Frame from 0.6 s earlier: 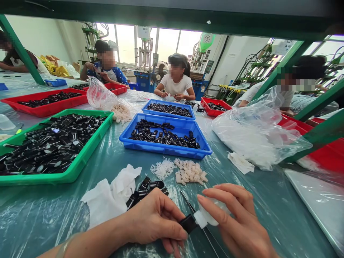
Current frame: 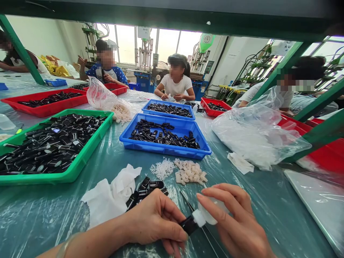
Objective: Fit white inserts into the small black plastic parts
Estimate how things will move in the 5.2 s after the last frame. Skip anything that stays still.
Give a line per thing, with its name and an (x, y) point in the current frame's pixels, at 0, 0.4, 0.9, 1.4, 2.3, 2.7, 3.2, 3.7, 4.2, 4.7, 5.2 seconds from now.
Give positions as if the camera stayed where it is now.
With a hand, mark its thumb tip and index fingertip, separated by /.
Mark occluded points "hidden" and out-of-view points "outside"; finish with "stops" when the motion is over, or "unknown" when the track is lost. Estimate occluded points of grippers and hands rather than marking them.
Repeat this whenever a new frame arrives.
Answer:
small black plastic part: (189, 226) (188, 224) (176, 190) (169, 179) (173, 185) (175, 196) (179, 207) (183, 210) stops
translucent glue bottle: (210, 214) (210, 213) (219, 183) (222, 178) stops
small white insert: hidden hidden hidden hidden hidden hidden hidden (197, 198) (197, 203) (194, 206) (194, 206)
left hand: (190, 239)/(193, 239) (190, 236)/(191, 238) (184, 201)/(184, 197) (176, 186)/(177, 181) (177, 190)/(178, 190) (183, 201)/(181, 197) (188, 213)/(187, 205) (189, 222)/(189, 216) (194, 222)/(189, 224) (192, 222)/(190, 222) (194, 227)/(191, 225)
right hand: (217, 201)/(200, 200) (216, 203)/(198, 201) (211, 183)/(214, 173) (211, 175)/(217, 168) (196, 190)/(187, 183) (199, 187)/(193, 190) (201, 192)/(196, 192) (199, 200)/(196, 201) (197, 204)/(195, 201) (194, 209)/(188, 200) (197, 206)/(191, 196)

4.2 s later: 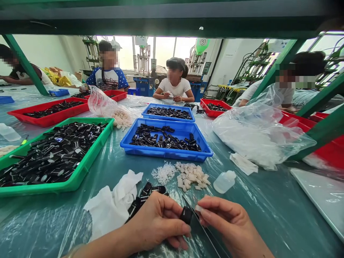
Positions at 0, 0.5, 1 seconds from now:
right hand: (199, 209)/(197, 206) (196, 214)/(189, 205) (198, 211)/(193, 200)

